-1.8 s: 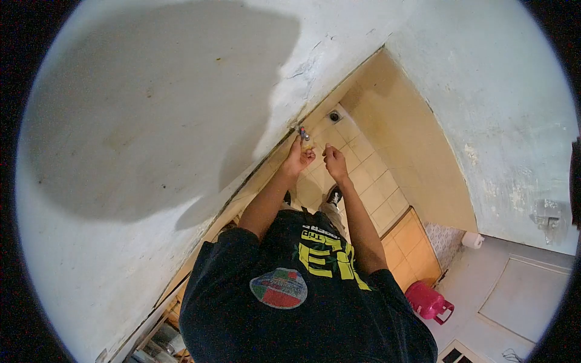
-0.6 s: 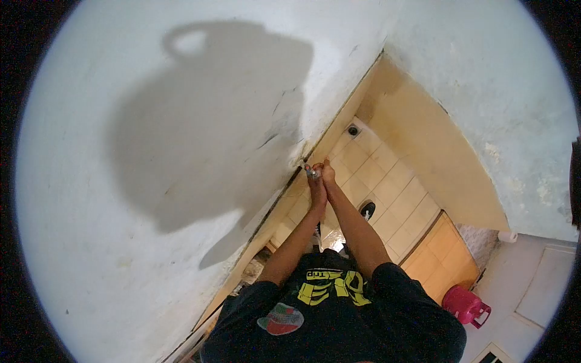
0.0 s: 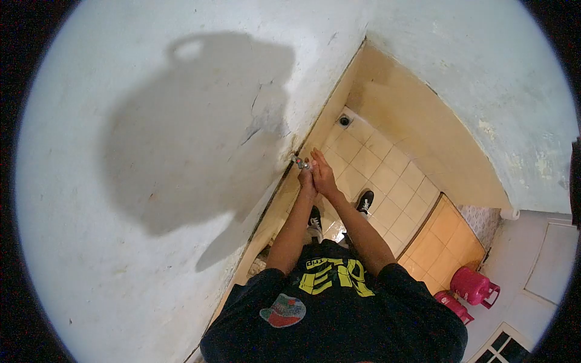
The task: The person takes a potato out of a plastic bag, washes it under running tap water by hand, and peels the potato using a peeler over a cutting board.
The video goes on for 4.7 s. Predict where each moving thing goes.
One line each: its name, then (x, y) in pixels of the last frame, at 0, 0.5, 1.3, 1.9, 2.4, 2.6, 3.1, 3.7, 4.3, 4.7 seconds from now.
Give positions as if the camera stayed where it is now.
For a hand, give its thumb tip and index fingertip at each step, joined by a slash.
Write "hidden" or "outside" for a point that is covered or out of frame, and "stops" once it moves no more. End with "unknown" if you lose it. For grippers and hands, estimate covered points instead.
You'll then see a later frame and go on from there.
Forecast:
yellow-brown potato: hidden hidden hidden (313, 169) (312, 170) (312, 171) (311, 172) (312, 167) (316, 175) (318, 180)
left hand: (301, 160)/(310, 158) (298, 158)/(309, 164) (301, 157)/(313, 157) (303, 159)/(312, 159) (309, 157)/(313, 155) (304, 160)/(310, 156) (302, 161)/(307, 156) (297, 159)/(308, 157) (302, 158)/(309, 153) (311, 169)/(315, 170)
right hand: (313, 161)/(311, 152) (312, 165)/(305, 166) (311, 156)/(308, 159) (324, 144)/(315, 150) (311, 162)/(308, 155) (306, 159)/(304, 157) (320, 147)/(306, 158) (321, 148)/(318, 158) (295, 170)/(294, 164) (321, 158)/(319, 151)

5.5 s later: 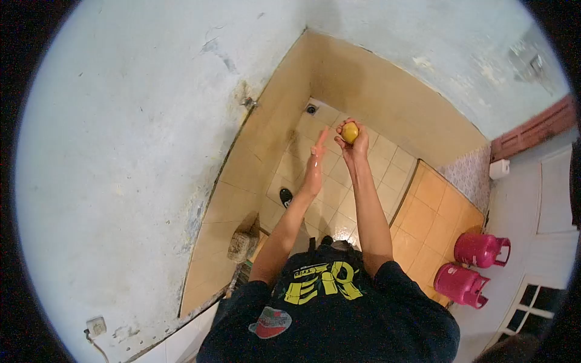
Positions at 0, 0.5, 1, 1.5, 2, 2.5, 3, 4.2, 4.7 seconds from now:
yellow-brown potato: (350, 132) (371, 165) (343, 252) (374, 334) (413, 353) outside outside outside outside
left hand: (315, 146)/(327, 127) (376, 173)/(365, 148) (327, 255)/(351, 242) (376, 342)/(380, 336) outside/(413, 362) outside outside outside outside
right hand: (356, 120)/(347, 120) (391, 149)/(383, 145) (375, 239)/(394, 220) (386, 330)/(381, 310) (423, 351)/(420, 344) outside outside outside outside

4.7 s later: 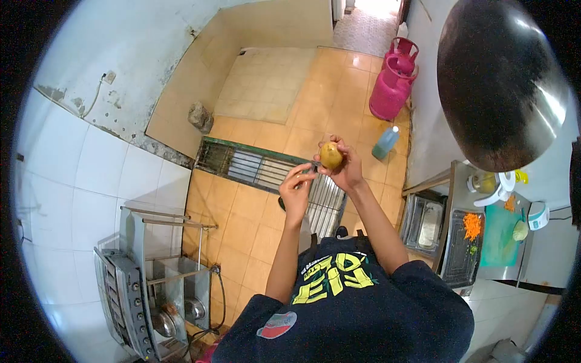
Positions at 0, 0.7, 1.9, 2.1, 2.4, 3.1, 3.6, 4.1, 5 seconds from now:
yellow-brown potato: (331, 155) (368, 239) (468, 309) (472, 311) (490, 299) (500, 254) (507, 257) (519, 245) (531, 243)
teal vegetable peeler: hidden (523, 219) (523, 219) (523, 219) (523, 219) (523, 219) (522, 216) (535, 227) (529, 246)
left hand: (312, 174)/(313, 174) (336, 244)/(332, 247) (390, 322)/(388, 324) (406, 323)/(402, 330) (484, 300)/(485, 294) (501, 247)/(502, 248) (506, 254)/(508, 248) (518, 243)/(520, 236) (532, 233)/(533, 237)
right hand: (342, 143)/(331, 141) (376, 224)/(361, 229) (441, 319)/(442, 314) (468, 312)/(469, 310) (487, 302)/(489, 293) (524, 261)/(522, 257) (522, 223)/(524, 217) (535, 230)/(533, 226) (530, 253)/(531, 244)

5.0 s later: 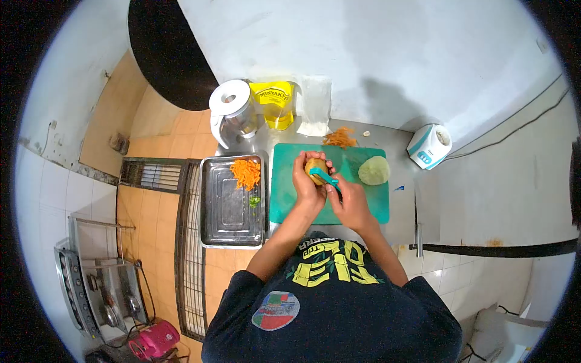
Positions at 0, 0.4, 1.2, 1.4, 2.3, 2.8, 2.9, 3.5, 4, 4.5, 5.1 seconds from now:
right hand: (327, 188)/(330, 173) (325, 190)/(328, 173) (326, 189)/(329, 177) (326, 188)/(329, 177) (322, 185)/(321, 176) (322, 185)/(322, 177) (323, 186)/(325, 176) (324, 183)/(326, 186) (326, 181)/(327, 182) (328, 183)/(334, 155) (328, 181)/(331, 155)

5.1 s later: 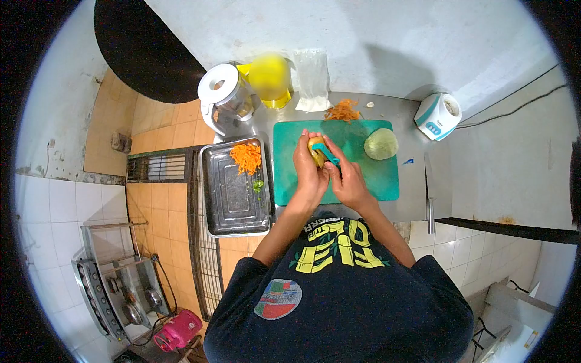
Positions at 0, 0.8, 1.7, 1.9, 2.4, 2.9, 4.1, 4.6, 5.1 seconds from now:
teal vegetable peeler: (328, 154) (352, 147) (366, 149) (367, 153) (341, 149) stops
left hand: (303, 133)/(312, 135) (309, 136)/(318, 139) (303, 141)/(309, 141) (307, 141)/(314, 142) (305, 136)/(320, 134) (313, 138)/(317, 133) (338, 151)/(320, 135) (306, 135)/(321, 139) (306, 133)/(323, 141)
right hand: (328, 164)/(329, 136) (342, 152)/(344, 139) (359, 155)/(366, 151) (355, 162)/(362, 156) (341, 158)/(340, 149) (335, 161)/(340, 135) (340, 159)/(338, 141) stops

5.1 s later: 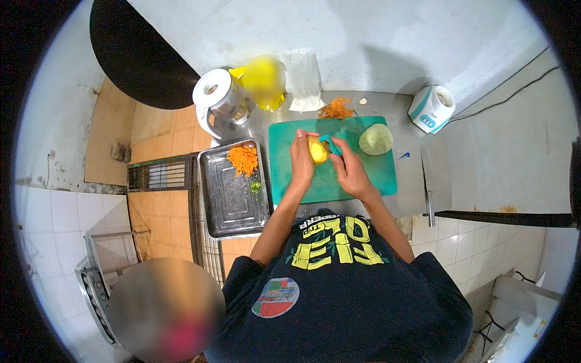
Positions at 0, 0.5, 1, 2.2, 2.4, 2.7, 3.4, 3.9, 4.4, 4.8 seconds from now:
yellow-brown potato: (317, 150) (314, 150) (314, 151) (317, 156) (319, 162) (324, 164) (327, 153) (325, 146) (328, 148) (328, 150)
teal vegetable peeler: (331, 146) (328, 149) (328, 149) (349, 144) (351, 145) (356, 147) (338, 152) (340, 147) stops
left hand: (298, 130)/(316, 138) (295, 130)/(310, 138) (296, 130)/(310, 139) (308, 136)/(322, 144) (330, 149)/(330, 151) (336, 157)/(337, 155) (322, 139)/(328, 137) (334, 147)/(327, 132) (345, 158)/(332, 134) (347, 158)/(332, 136)
right hand: (332, 155)/(331, 138) (328, 159)/(324, 142) (329, 156)/(327, 142) (346, 151)/(348, 144) (349, 151)/(350, 145) (352, 152)/(356, 147) (342, 162)/(341, 138) (341, 156)/(341, 133) (343, 158)/(339, 140) (346, 155)/(342, 141)

